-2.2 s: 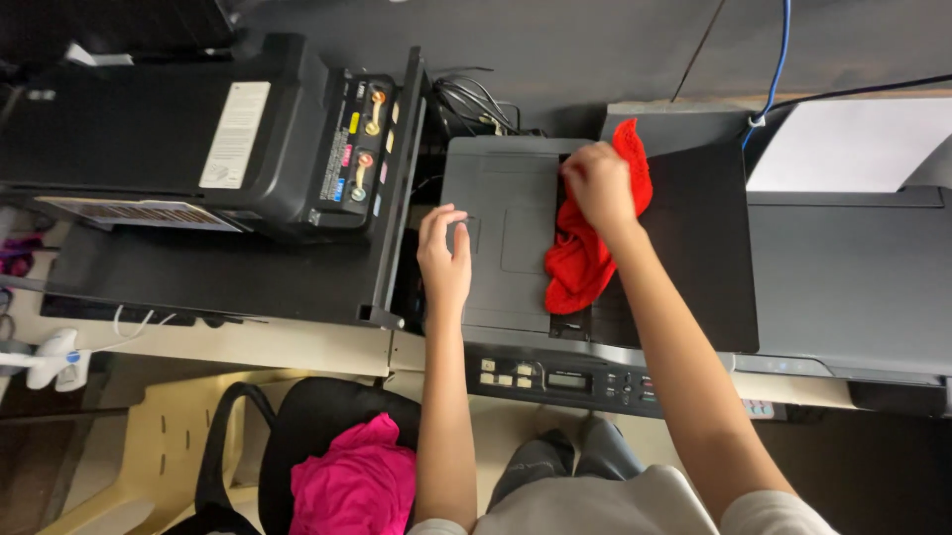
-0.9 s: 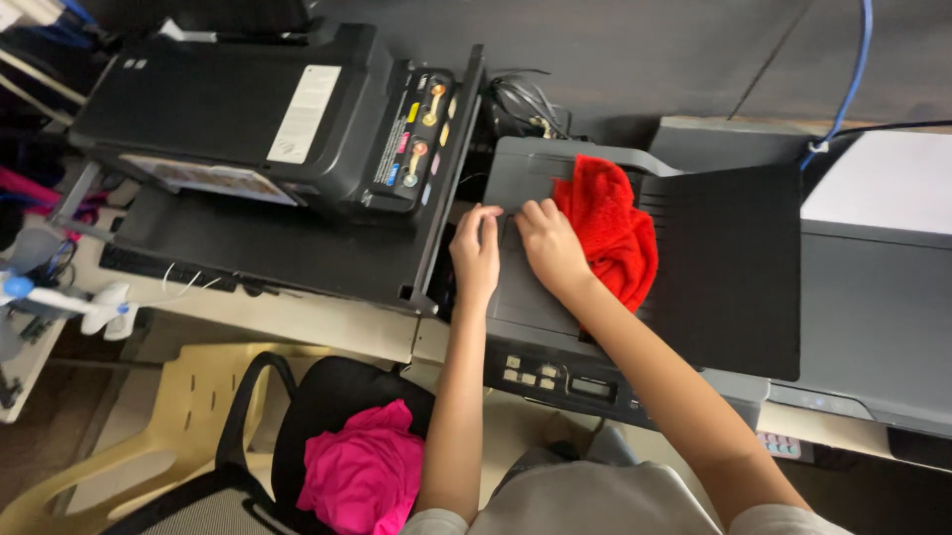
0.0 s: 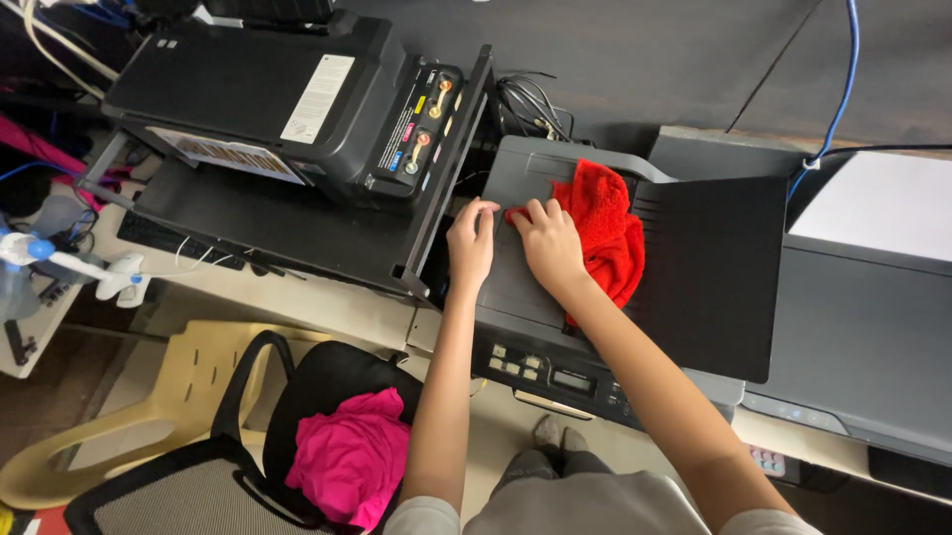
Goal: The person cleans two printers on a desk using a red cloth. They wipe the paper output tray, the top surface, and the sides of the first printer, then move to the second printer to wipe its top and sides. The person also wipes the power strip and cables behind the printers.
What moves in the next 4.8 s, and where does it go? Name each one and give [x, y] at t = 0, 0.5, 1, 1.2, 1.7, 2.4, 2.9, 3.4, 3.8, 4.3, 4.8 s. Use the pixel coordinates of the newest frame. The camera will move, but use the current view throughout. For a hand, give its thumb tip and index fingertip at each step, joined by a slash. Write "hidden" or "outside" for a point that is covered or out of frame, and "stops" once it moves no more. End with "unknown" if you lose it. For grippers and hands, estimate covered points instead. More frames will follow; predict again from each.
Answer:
red cloth: [602, 233] [600, 239] [602, 242] [601, 243] [594, 242] [582, 258] [582, 256] [594, 249] [579, 255] [584, 248] [581, 257]
left hand: [488, 207]/[492, 206] [487, 211]/[489, 208] [488, 213]/[492, 209] [488, 215]/[490, 212] [486, 214]/[489, 210] [486, 213]/[491, 212] [487, 211]/[493, 211] [494, 194]/[501, 190] [482, 211]/[487, 208] [493, 233]/[484, 212] [463, 227]/[478, 215]
right hand: [526, 231]/[514, 214] [524, 247]/[510, 241] [519, 233]/[507, 219] [517, 233]/[507, 222] [511, 250]/[504, 242] [509, 291]/[501, 281] [510, 287]/[502, 278] [522, 275]/[517, 266] [505, 284]/[501, 274] [520, 289]/[503, 274] [507, 264]/[496, 241]

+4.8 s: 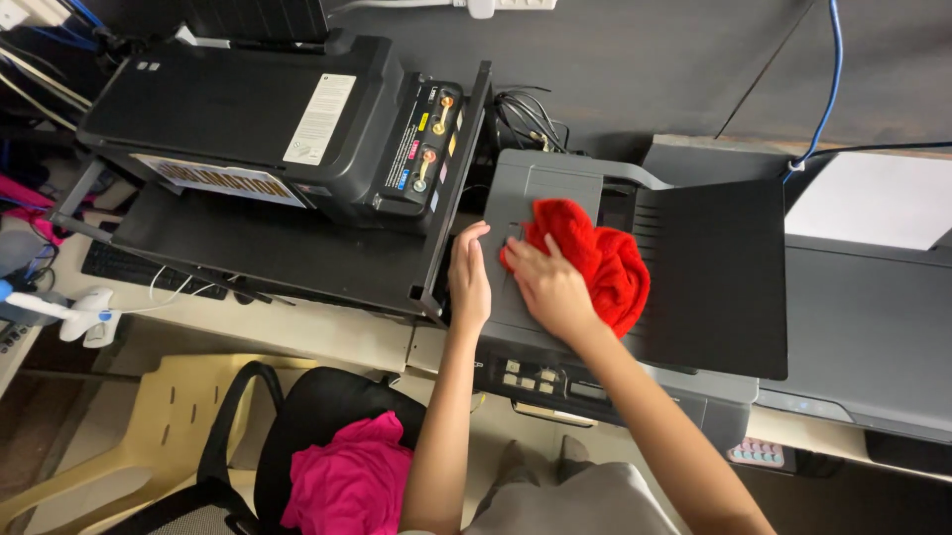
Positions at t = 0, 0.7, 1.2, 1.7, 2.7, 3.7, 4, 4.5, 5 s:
red cloth: [592, 265] [589, 267] [611, 275] [601, 272] [620, 196] [629, 195] [617, 250] [624, 299] [626, 251]
left hand: [473, 240]/[486, 228] [484, 240]/[498, 235] [492, 241]/[507, 238] [497, 240]/[510, 238] [504, 242]/[517, 241] [511, 241]/[522, 244] [511, 240]/[520, 242] [512, 246]/[521, 246] [516, 250]/[520, 249]
right hand: [518, 275]/[506, 253] [522, 295]/[515, 279] [605, 338]/[594, 326] [550, 319]/[532, 299] [559, 205]/[551, 186] [580, 218]/[578, 209] [594, 300]/[585, 274] [580, 279]/[580, 251] [567, 203]/[577, 180]

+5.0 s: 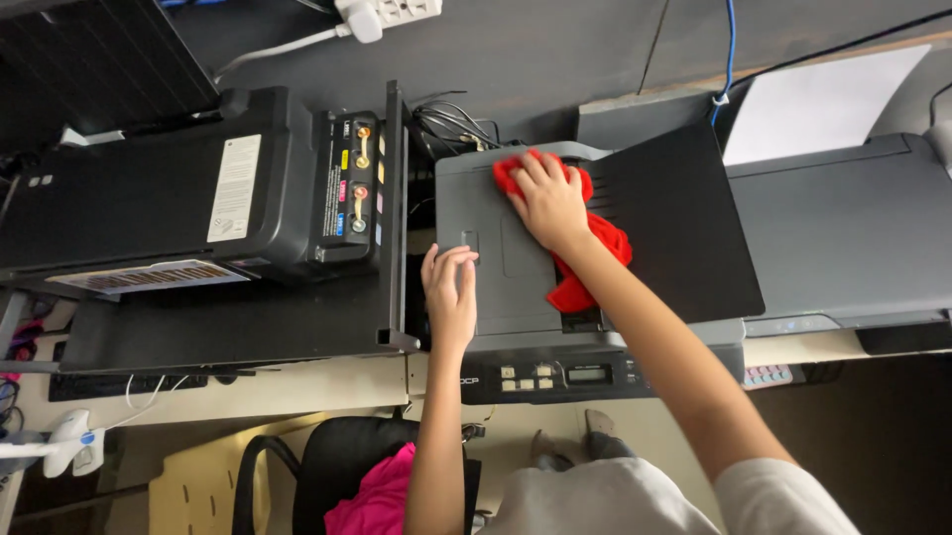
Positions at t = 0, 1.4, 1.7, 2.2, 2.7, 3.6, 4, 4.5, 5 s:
red cloth: [577, 230] [673, 298] [678, 296] [708, 290] [687, 298] [659, 300] [655, 295] [644, 292] [632, 265]
left hand: [469, 263]/[473, 260] [553, 283]/[552, 265] [560, 286]/[560, 268] [560, 282]/[559, 269] [561, 281]/[559, 266] [556, 278]/[556, 264] stops
right hand: [507, 200]/[510, 176] [583, 334]/[575, 325] [585, 326]/[579, 324] [622, 286]/[609, 261] [605, 302]/[599, 289] [568, 275]/[573, 253] [564, 275]/[562, 259] [567, 259]/[560, 244] [561, 207]/[556, 197]

